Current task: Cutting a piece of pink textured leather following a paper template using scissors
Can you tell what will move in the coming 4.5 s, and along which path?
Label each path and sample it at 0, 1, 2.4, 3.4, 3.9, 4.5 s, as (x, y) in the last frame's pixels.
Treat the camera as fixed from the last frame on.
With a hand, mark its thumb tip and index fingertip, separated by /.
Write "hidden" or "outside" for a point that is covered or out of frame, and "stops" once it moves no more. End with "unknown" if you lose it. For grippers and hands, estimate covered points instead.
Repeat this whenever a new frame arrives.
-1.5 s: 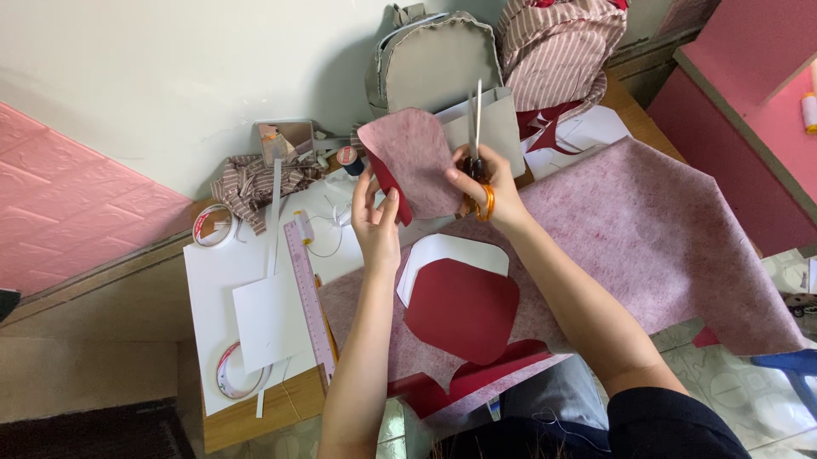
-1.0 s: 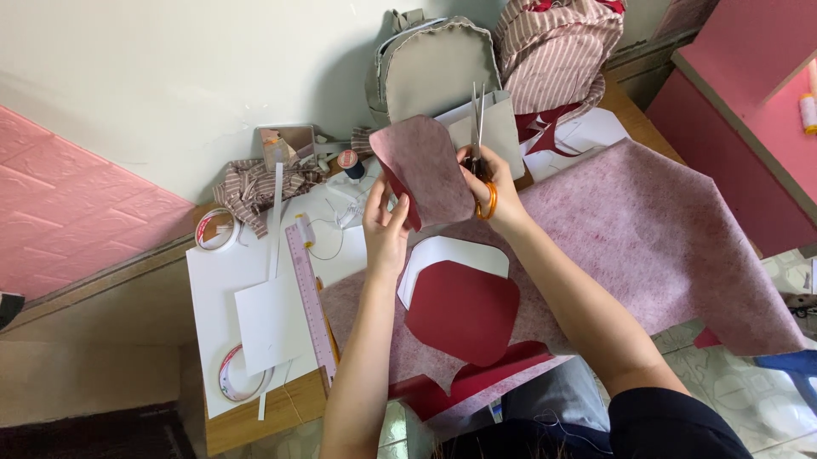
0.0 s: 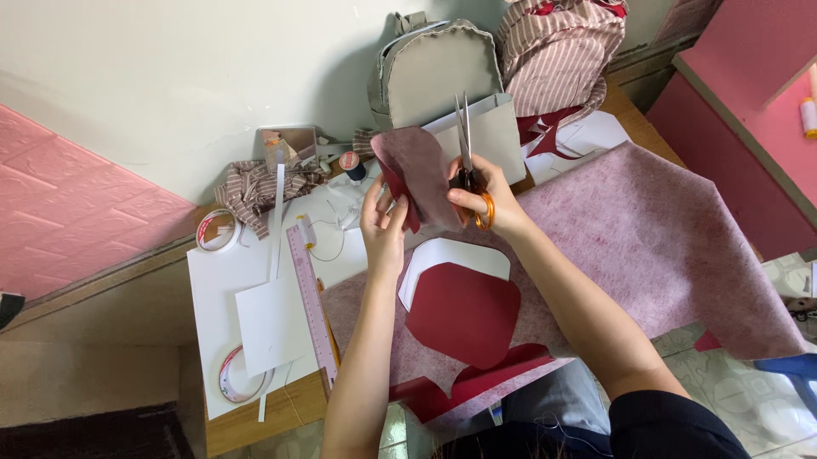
left hand: (404, 197)/(384, 172) (416, 200)/(410, 180) (413, 201)/(405, 175) (416, 203)/(408, 180) stops

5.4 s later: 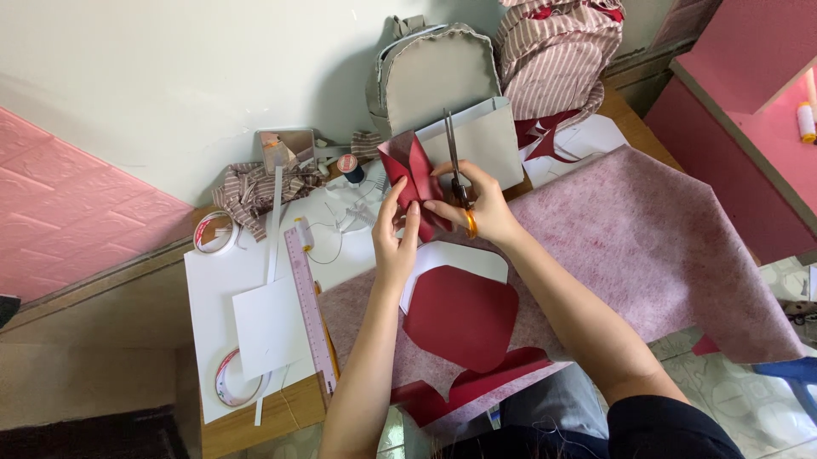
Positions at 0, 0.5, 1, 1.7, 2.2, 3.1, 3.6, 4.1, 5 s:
rounded pink and red leather piece: (414, 180) (404, 177) (401, 174) (411, 157) (376, 153) (400, 160) (401, 160) (416, 163) (424, 167)
orange-handled scissors: (457, 184) (471, 173) (468, 171) (484, 166) (462, 177) (461, 183) (460, 183) (469, 181) (475, 175)
left hand: (413, 207)/(402, 180) (395, 203)/(363, 179) (375, 203)/(357, 177) (409, 199)/(418, 210) (381, 196)/(396, 215) (385, 196)/(400, 211) (386, 198)/(398, 218) (392, 195)/(403, 211) (397, 204)/(401, 201)
right hand: (431, 201)/(436, 171) (442, 184)/(452, 154) (445, 185)/(451, 169) (457, 170)/(467, 158) (443, 190)/(444, 181) (440, 199)/(451, 190) (443, 197)/(450, 186) (453, 188)/(461, 177) (456, 184)/(467, 172)

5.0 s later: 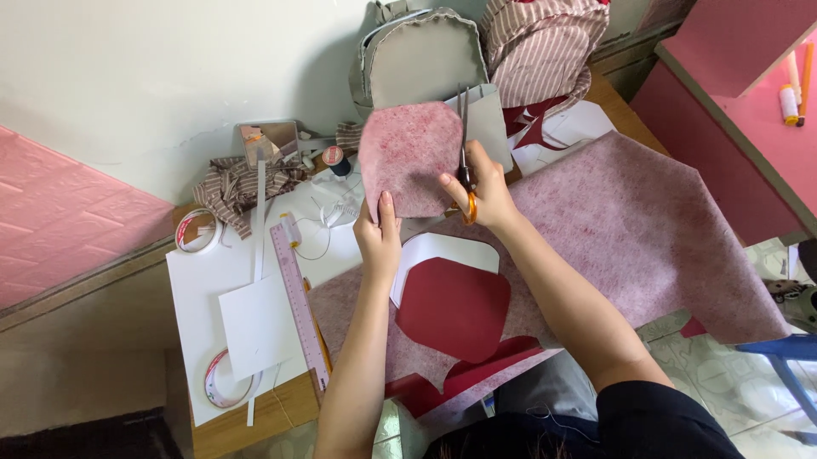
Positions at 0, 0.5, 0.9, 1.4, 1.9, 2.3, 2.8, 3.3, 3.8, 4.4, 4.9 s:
rounded pink and red leather piece: (411, 158) (337, 152) (357, 151) (360, 148) (360, 149) (366, 147) (371, 149) (370, 150) (370, 150) (347, 153) (343, 155)
orange-handled scissors: (463, 166) (437, 181) (436, 185) (437, 184) (435, 184) (437, 182) (438, 180) (440, 180) (449, 173) (454, 162) (451, 173)
left hand: (385, 197)/(389, 193) (348, 194)/(363, 203) (360, 194)/(374, 205) (362, 193)/(379, 207) (362, 194)/(380, 208) (365, 193)/(382, 208) (368, 193)/(385, 208) (368, 193)/(385, 206) (368, 194)/(385, 208) (352, 195)/(368, 205) (349, 196)/(367, 207)
right hand: (444, 175)/(455, 163) (416, 201)/(420, 188) (419, 205)/(429, 204) (418, 206)/(430, 203) (416, 206)/(430, 201) (419, 203)/(430, 198) (422, 201)/(433, 197) (421, 203)/(433, 195) (423, 195)/(434, 187) (425, 191)/(426, 159) (419, 209)/(416, 151)

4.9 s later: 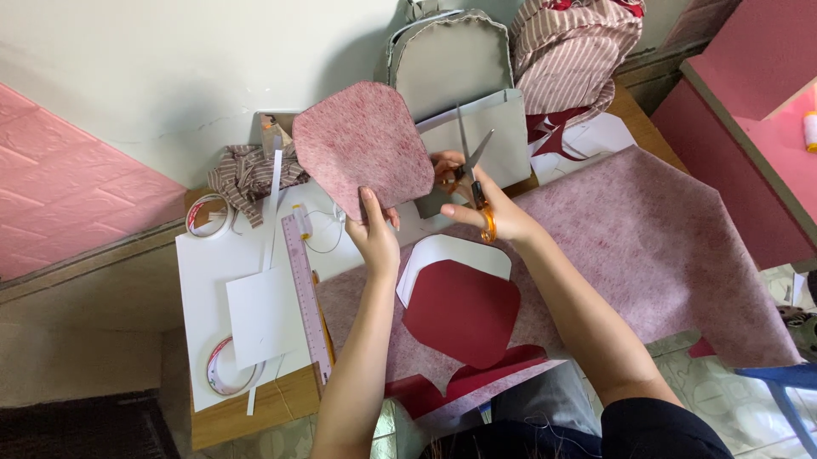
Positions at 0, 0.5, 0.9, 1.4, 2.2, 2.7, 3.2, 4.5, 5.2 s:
rounded pink and red leather piece: (363, 149) (367, 147) (366, 147) (365, 146) (373, 147) (377, 147) stops
orange-handled scissors: (471, 175) (466, 186) (459, 186) (449, 176) stops
right hand: (436, 208)/(437, 150) (432, 221)/(437, 155) (430, 214)/(436, 163) (436, 200)/(438, 169) (440, 201)/(442, 180) stops

